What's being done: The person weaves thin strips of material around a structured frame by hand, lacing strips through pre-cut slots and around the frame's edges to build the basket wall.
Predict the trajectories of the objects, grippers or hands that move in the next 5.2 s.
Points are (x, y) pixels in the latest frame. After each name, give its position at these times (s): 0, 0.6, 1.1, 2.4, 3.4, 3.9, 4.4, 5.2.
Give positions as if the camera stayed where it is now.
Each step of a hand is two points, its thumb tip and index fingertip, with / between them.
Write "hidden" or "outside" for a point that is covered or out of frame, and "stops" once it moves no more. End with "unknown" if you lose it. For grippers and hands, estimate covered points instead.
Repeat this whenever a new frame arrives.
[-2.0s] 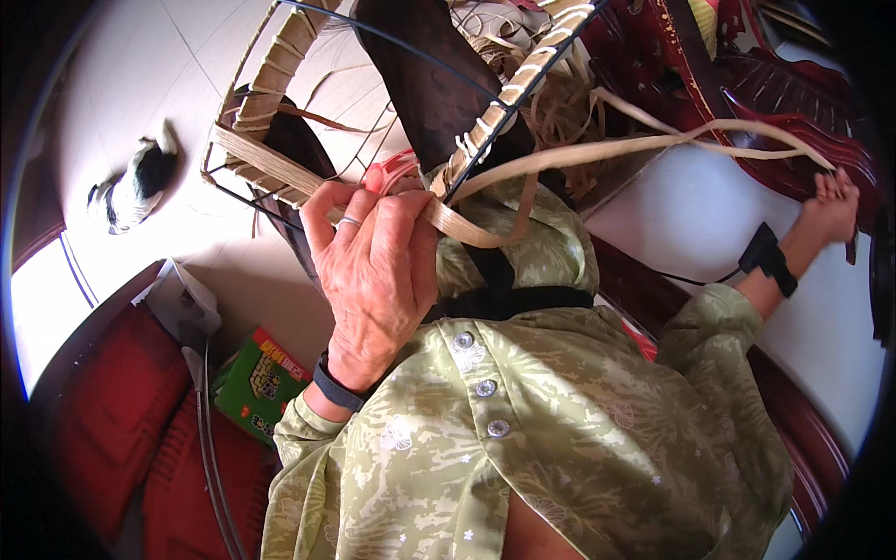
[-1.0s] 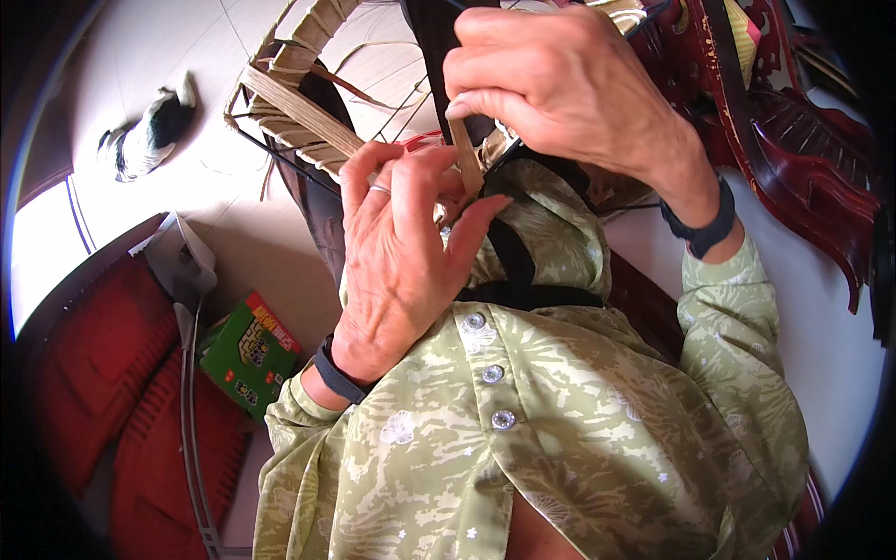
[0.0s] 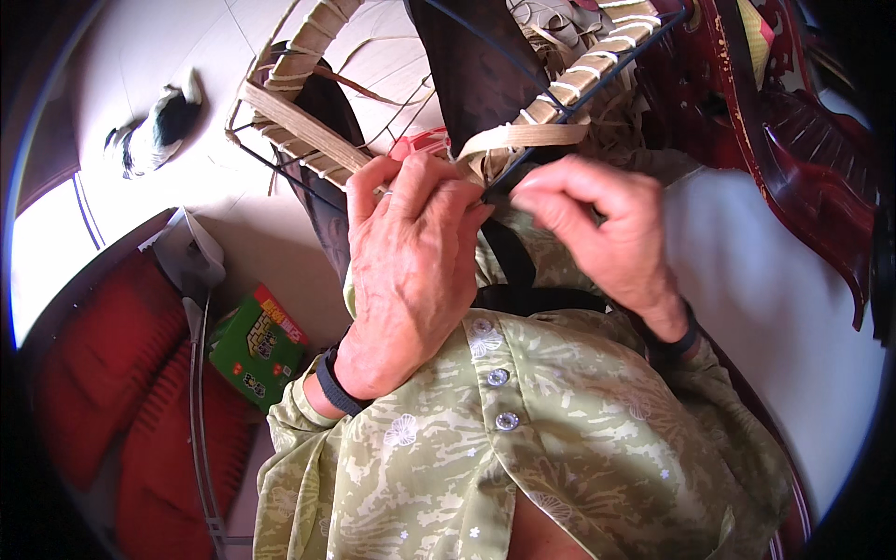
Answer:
wire basket frame with woven tan rim: (448, 67) (448, 70) (439, 67) (431, 38) (438, 42) (432, 44) (435, 40) (427, 43)
long flat tan weaving strip: (521, 136) (509, 182) (545, 205) (534, 171) (482, 225) (570, 171) (487, 223) (478, 211)
left hand: (472, 214)/(475, 189) (474, 226)/(468, 198) (489, 211)/(473, 185) (438, 187)/(443, 168) (442, 188)/(446, 176) (424, 179)/(435, 170) (425, 180)/(431, 164) (432, 179)/(435, 165)
right hand: (529, 186)/(523, 176) (512, 207)/(525, 199) (618, 201)/(618, 235) (647, 169)/(643, 188) (478, 206)/(476, 198) (686, 190)/(687, 200) (493, 195)/(497, 205) (478, 195)/(482, 202)

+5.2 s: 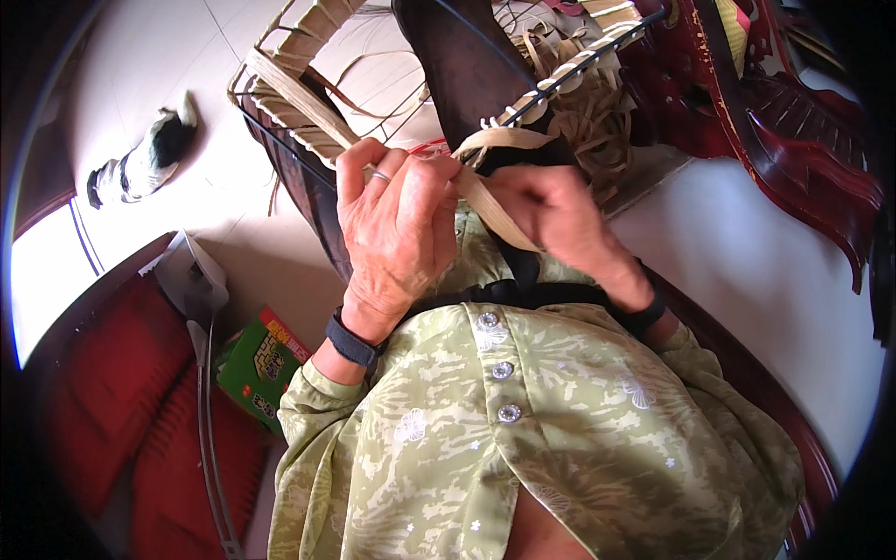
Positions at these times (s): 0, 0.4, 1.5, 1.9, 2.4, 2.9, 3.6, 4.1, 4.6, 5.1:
long flat tan weaving strip: (493, 210) (591, 169) (591, 189) (477, 210) (595, 178) (582, 149) (473, 201) (634, 169) (472, 205) (487, 214)
left hand: (447, 182)/(452, 167) (446, 179)/(447, 163) (443, 181)/(446, 163) (427, 181)/(444, 163) (439, 180)/(449, 164) (438, 175)/(447, 156) (435, 174)/(449, 167) (439, 181)/(452, 161) stops
right hand: (491, 196)/(493, 203) (785, 183)/(776, 193) (743, 176)/(746, 183) (499, 199)/(494, 204) (741, 150)/(742, 156) (690, 144)/(684, 174) (488, 199)/(495, 192) (815, 186)/(810, 202) (495, 203)/(481, 178) (510, 197)/(513, 190)

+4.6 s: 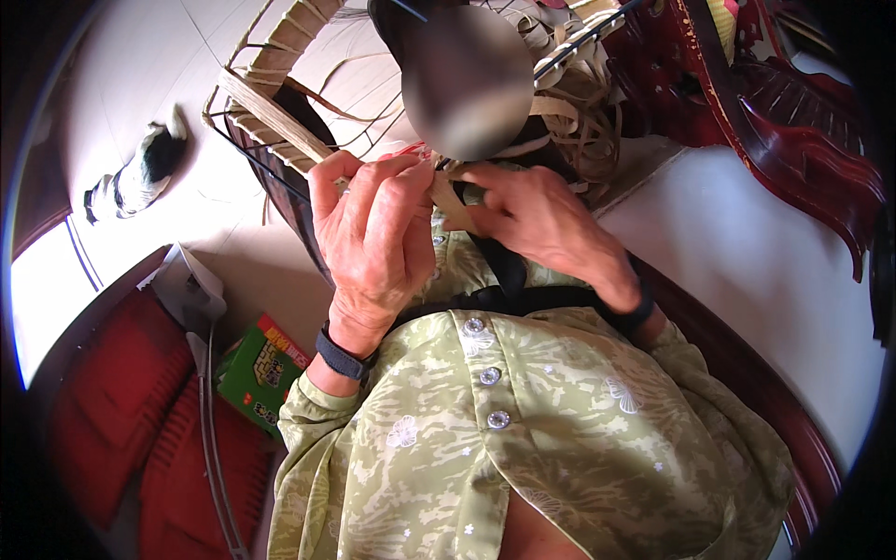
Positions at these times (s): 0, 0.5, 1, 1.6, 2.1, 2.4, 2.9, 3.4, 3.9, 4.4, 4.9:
long flat tan weaving strip: (454, 206) (469, 215) (584, 169) (593, 136) (482, 174) (568, 134) (559, 151) (591, 137) (473, 202) (443, 166) (474, 163)
left hand: (422, 184)/(425, 161) (417, 184)/(425, 163) (415, 180)/(426, 167) (416, 178)/(425, 164) (417, 180)/(423, 159) (422, 173)/(426, 154) (424, 183)/(425, 164) (425, 187)/(427, 170) (420, 180)/(422, 173) (443, 193)/(420, 165) (442, 189)/(439, 163)
right hand: (479, 203)/(464, 178) (493, 196)/(497, 189) (739, 128)/(742, 135) (772, 138)/(766, 166) (526, 185)/(520, 164) (684, 119)/(673, 157) (667, 119)/(660, 113) (788, 132)/(782, 150) (487, 166)/(451, 142) (422, 120)/(423, 118) (441, 116)/(428, 109)

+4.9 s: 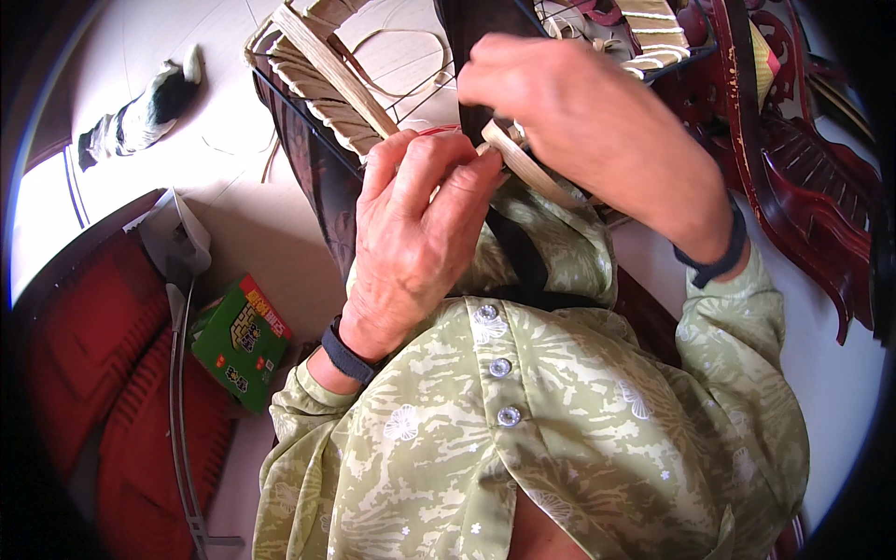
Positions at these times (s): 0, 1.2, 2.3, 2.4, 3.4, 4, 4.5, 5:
wire basket frame with woven tan rim: (469, 49) (484, 57) (485, 55) (488, 55) (492, 22) (494, 39) stops
long flat tan weaving strip: (525, 165) (575, 149) (521, 246) (522, 253) (532, 254) (580, 137) (644, 170) (585, 149)
left hand: (482, 185)/(491, 157) (479, 184)/(493, 157) (493, 200)/(517, 173) (495, 201)/(520, 174) (482, 176)/(505, 163) (477, 173)/(504, 154) (472, 173)/(498, 156) (482, 163)/(503, 150)
right hand: (502, 109)/(490, 99) (503, 175)/(493, 135) (505, 297)/(562, 282) (504, 315)/(567, 298) (570, 189)/(562, 212) (581, 202)/(582, 192) (763, 244)/(744, 230) (656, 186)/(654, 174)

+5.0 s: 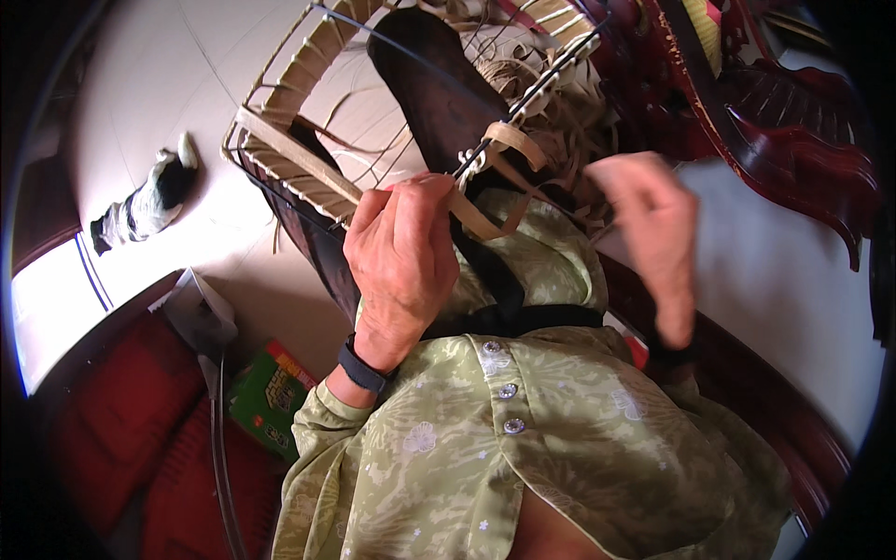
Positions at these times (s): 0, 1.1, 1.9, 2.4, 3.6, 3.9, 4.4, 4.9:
wire basket frame with woven tan rim: (410, 95) (393, 87) (391, 84) (401, 80) (404, 87) (394, 90) (401, 89) (403, 87)
long flat tan weaving strip: (515, 165) (650, 163) (653, 129) (492, 95) (497, 104) (626, 121) (497, 98) (639, 128)
left hand: (432, 203)/(442, 188) (426, 160)/(432, 148) (424, 171)/(429, 157) (417, 172)/(432, 154) (425, 176)/(431, 166) (423, 177)/(426, 167) (423, 179)/(428, 165) (425, 183)/(430, 172)
right hand: (604, 176)/(601, 166) (820, 184)/(813, 180) (852, 241)/(842, 239) (454, 156)/(447, 133) (460, 164)/(460, 138) (842, 202)/(834, 225) (488, 167)/(491, 140) (836, 187)/(828, 186)

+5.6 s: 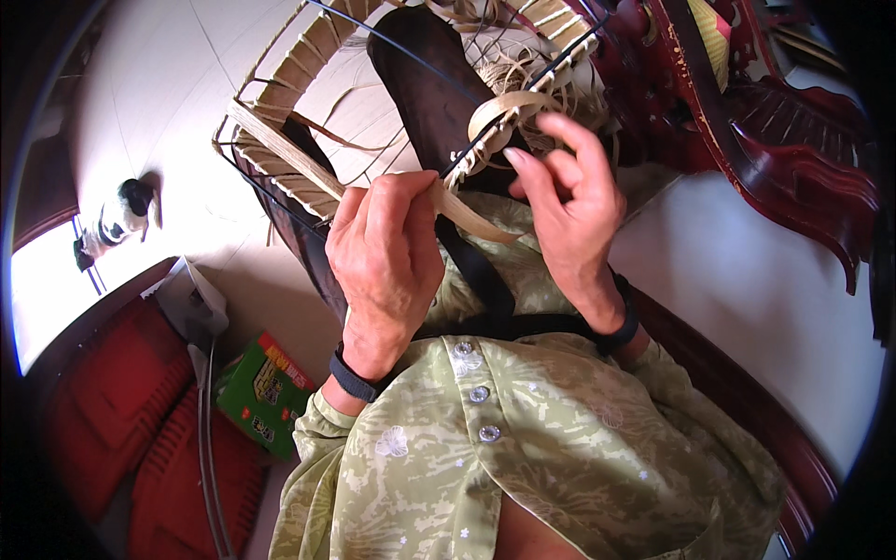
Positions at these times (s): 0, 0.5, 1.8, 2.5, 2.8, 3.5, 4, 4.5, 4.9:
wire basket frame with woven tan rim: (406, 91) (400, 93) (410, 92) (410, 99) (408, 93) (402, 99) (369, 94) (375, 89) (350, 110)
long flat tan weaving strip: (504, 112) (623, 129) (624, 156) (645, 153) (589, 198) (494, 225) (499, 180) (489, 156) (351, 150)
left hand: (420, 193)/(429, 180) (423, 194)/(429, 182) (424, 196)/(430, 187) (421, 196)/(426, 184) (428, 194)/(431, 183) (431, 196)/(431, 184) (446, 202)/(431, 193) (252, 75)/(262, 87) (270, 112)/(262, 109)
right hand: (517, 154)/(538, 117) (800, 203)/(786, 232) (757, 171)/(761, 183) (850, 244)/(838, 255) (739, 156)/(735, 152) (699, 159)/(707, 151) (441, 164)/(430, 149) (433, 159)/(440, 146) (301, 122)/(304, 116)

